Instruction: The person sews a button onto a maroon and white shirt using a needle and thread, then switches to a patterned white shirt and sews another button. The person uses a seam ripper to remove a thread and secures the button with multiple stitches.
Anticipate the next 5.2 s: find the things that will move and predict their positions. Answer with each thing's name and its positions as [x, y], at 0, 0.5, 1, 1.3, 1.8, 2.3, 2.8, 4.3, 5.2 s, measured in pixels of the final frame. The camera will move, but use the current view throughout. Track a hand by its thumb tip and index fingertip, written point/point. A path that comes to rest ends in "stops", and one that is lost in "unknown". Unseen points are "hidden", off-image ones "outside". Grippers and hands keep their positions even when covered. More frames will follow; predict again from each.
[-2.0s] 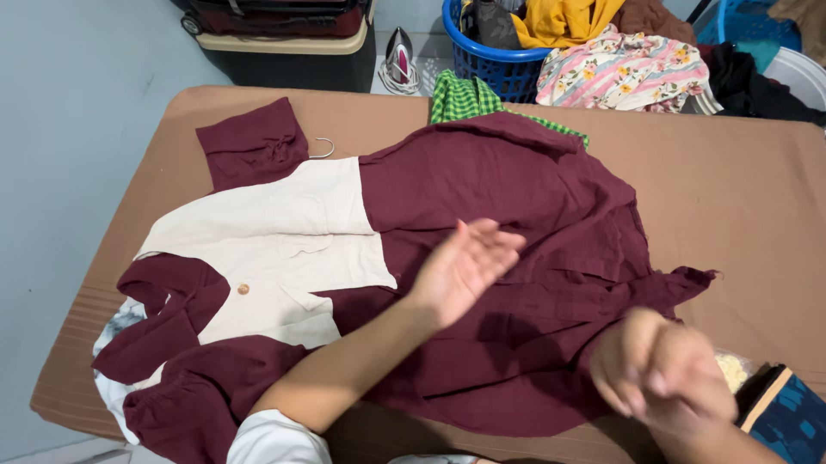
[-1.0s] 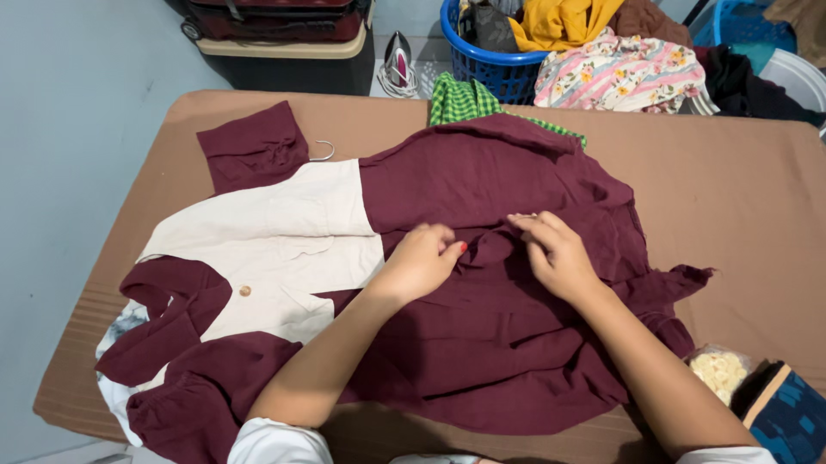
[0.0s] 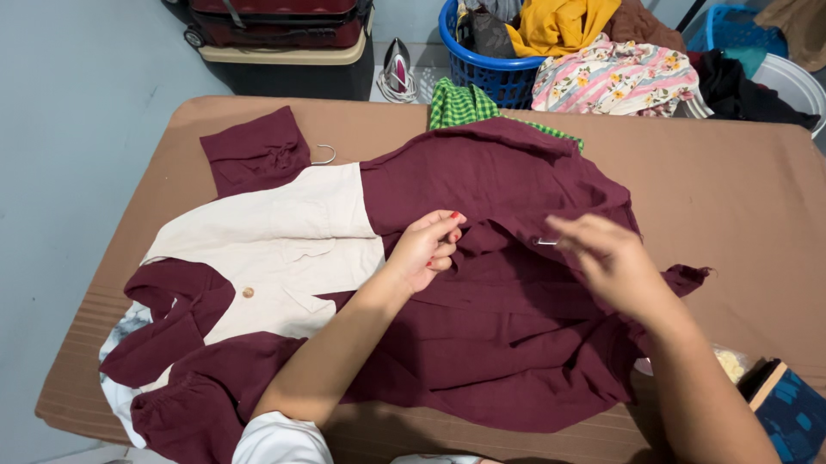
maroon and white shirt dress: [394, 251] [395, 250] [400, 268] [404, 265] [403, 257] [393, 264] [387, 263] [409, 302] [411, 284]
needle with dark thread: [547, 241] [502, 252] [534, 210] [521, 216] [585, 222] [497, 243] [492, 249] [516, 272] [490, 268]
left hand: [451, 218]/[458, 223] [457, 221]/[463, 225] [497, 264]/[496, 269] [469, 253]/[468, 258] [467, 239]/[472, 246] [499, 210]/[498, 219] [481, 205]/[489, 208] [449, 209]/[468, 186] [411, 204]/[416, 192]
right hand: [579, 251]/[552, 224] [514, 254]/[508, 244] [545, 214]/[540, 215] [529, 215]/[526, 213] [602, 219]/[611, 209] [508, 247]/[511, 247] [504, 253]/[497, 252] [524, 274]/[520, 273] [511, 281]/[495, 270]

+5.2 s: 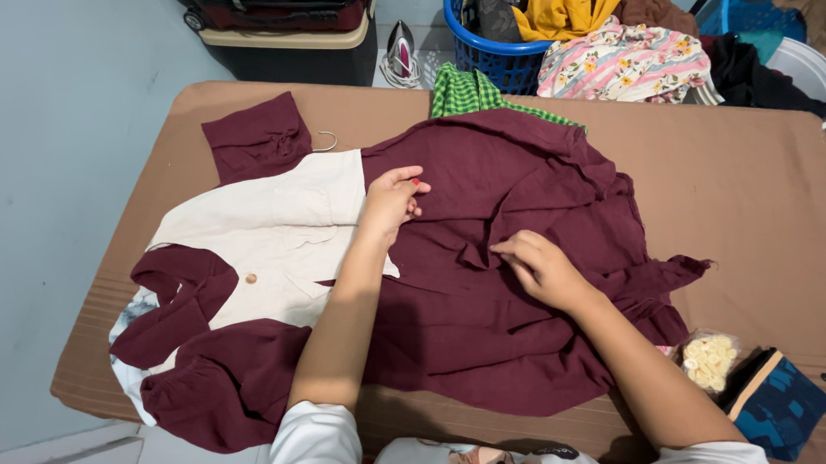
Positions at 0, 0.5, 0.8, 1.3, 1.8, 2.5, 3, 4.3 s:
maroon and white shirt dress: [413, 258] [417, 293] [403, 249] stops
needle with dark thread: [492, 247] [495, 251] [503, 251] [510, 245] [615, 207] [505, 254] [561, 208] [624, 190]
left hand: [414, 183]/[419, 171] [456, 218]/[464, 207] [481, 262]/[493, 251] [474, 276]/[489, 266] [477, 274]/[487, 264] [480, 272]/[487, 261] [481, 274]/[487, 266] [483, 275]/[495, 264]
right hand: [511, 261]/[496, 249] [506, 258]/[498, 252] [511, 251]/[505, 250] [519, 245]/[515, 246] [635, 191]/[632, 184] [511, 260]/[512, 256] [557, 219]/[560, 220] [625, 193]/[628, 200]

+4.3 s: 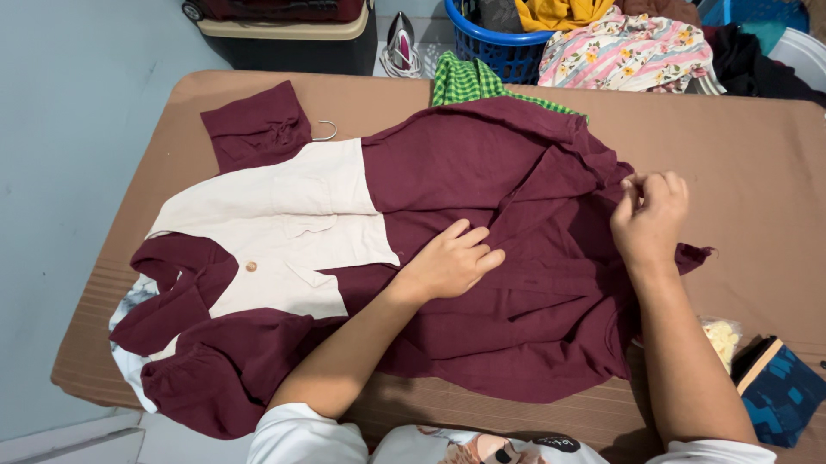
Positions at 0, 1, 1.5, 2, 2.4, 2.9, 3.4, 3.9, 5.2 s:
maroon and white shirt dress: [407, 241] [415, 243] [423, 245] [425, 246] [428, 258] [431, 264] [422, 251] [403, 232] [394, 191]
blue thread snips: hidden hidden hidden hidden hidden [608, 351] [599, 338] [631, 337] [531, 199]
needle with dark thread: [627, 180] [673, 175] [727, 223] hidden hidden hidden hidden [503, 188] [524, 174]
left hand: [485, 267]/[497, 255] [496, 250]/[493, 248] [503, 246]/[501, 245] [500, 247]/[497, 243] [502, 247]/[497, 244] [496, 242]/[492, 240] [494, 236]/[490, 234] [496, 200]/[500, 201] [513, 162]/[519, 168]
right hand: [628, 183]/[632, 191] [667, 187]/[672, 194] [739, 238]/[729, 219] [632, 307]/[656, 278] [552, 354]/[555, 311] [588, 292]/[581, 285] [576, 337]/[589, 317] [623, 342]/[619, 327] [536, 207]/[531, 196]

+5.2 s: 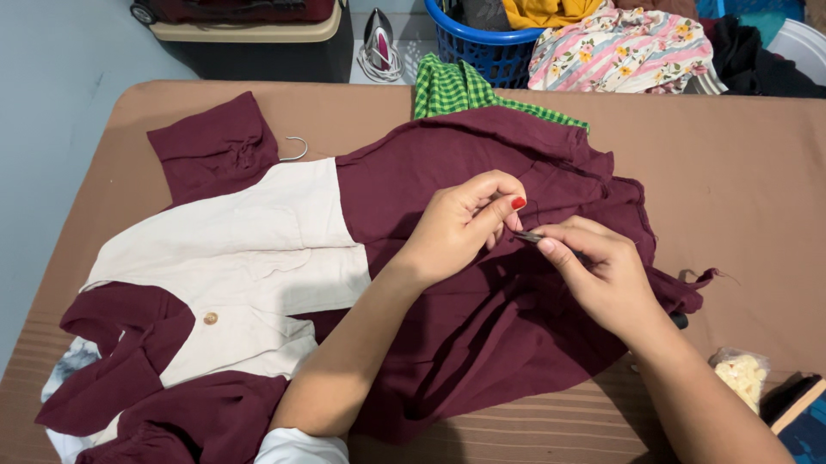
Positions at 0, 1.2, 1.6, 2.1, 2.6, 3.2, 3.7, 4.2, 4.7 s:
maroon and white shirt dress: [385, 247] [384, 250] [382, 251] [409, 260] stops
blue thread snips: [536, 240] [537, 241] [538, 241] [611, 238] [686, 193] [654, 201] [684, 216] stops
needle with dark thread: [527, 213] [531, 214] [531, 211] [535, 214] [510, 217] [501, 201] [551, 241] [562, 254] [570, 263]
left hand: [514, 200]/[521, 206] [519, 204]/[525, 209] [517, 200]/[525, 206] [522, 207]/[524, 210] [501, 206]/[503, 212] [493, 198]/[506, 203] [532, 233]/[544, 240] [541, 244]/[564, 255] [551, 258]/[568, 259]
right hand: [541, 246]/[534, 233] [539, 248]/[534, 239] [543, 247]/[536, 238] [565, 229]/[565, 209] [649, 191]/[641, 188] [659, 208]/[665, 196] [550, 260]/[570, 236] [561, 260]/[580, 257] [568, 264]/[580, 264]

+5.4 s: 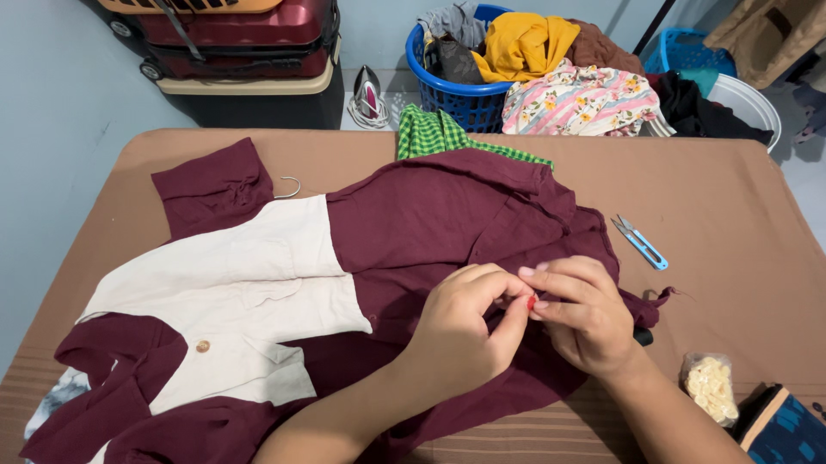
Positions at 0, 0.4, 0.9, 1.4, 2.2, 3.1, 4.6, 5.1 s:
needle with dark thread: [533, 303] [542, 303] [549, 301] [542, 300] [539, 290] [533, 289] [559, 290] [554, 291]
left hand: [527, 302]/[525, 299] [532, 305]/[534, 300] [536, 306]/[540, 299] [533, 303]/[533, 295] [535, 307]/[536, 289] [521, 291]/[519, 285] [540, 303]/[552, 298] [547, 304]/[552, 294]
right hand: [530, 301]/[541, 301] [544, 306]/[554, 301] [551, 304]/[562, 300] [549, 304]/[551, 299] [556, 296]/[550, 295] [549, 299]/[543, 296] [572, 284]/[572, 276] [557, 289]/[570, 285]

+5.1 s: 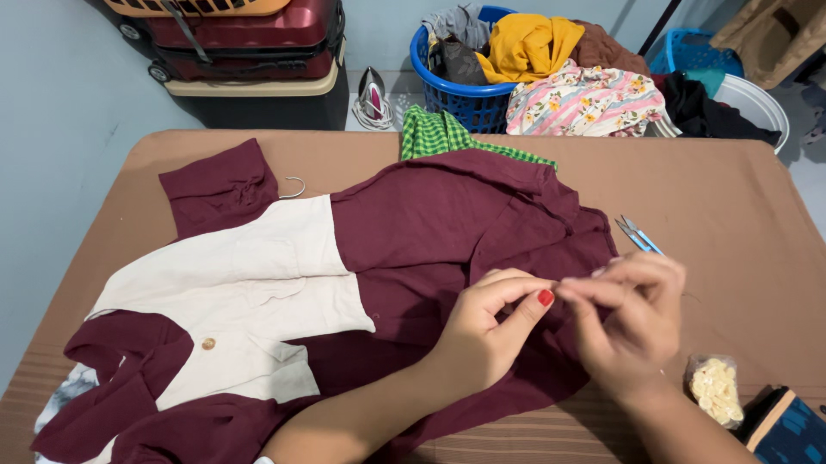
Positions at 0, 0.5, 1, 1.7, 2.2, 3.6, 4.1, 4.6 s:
maroon and white shirt dress: [388, 294] [388, 294] [388, 294] [388, 294] [388, 294] [394, 280] [367, 285] [377, 274]
needle with dark thread: [558, 286] [543, 287] [800, 236] [740, 290] outside [786, 362] stops
left hand: [550, 300]/[556, 290] [494, 255]/[512, 256] [397, 189]/[410, 191] [678, 330]/[699, 318] [798, 198]/outside [493, 296]/[469, 276] [437, 285]/[435, 276] [383, 304]/[390, 306]
right hand: [561, 286]/[574, 281] [570, 332]/[572, 332] outside [762, 232]/[758, 235] outside [562, 270]/[549, 255] [494, 254]/[489, 243] [523, 283]/[526, 302]

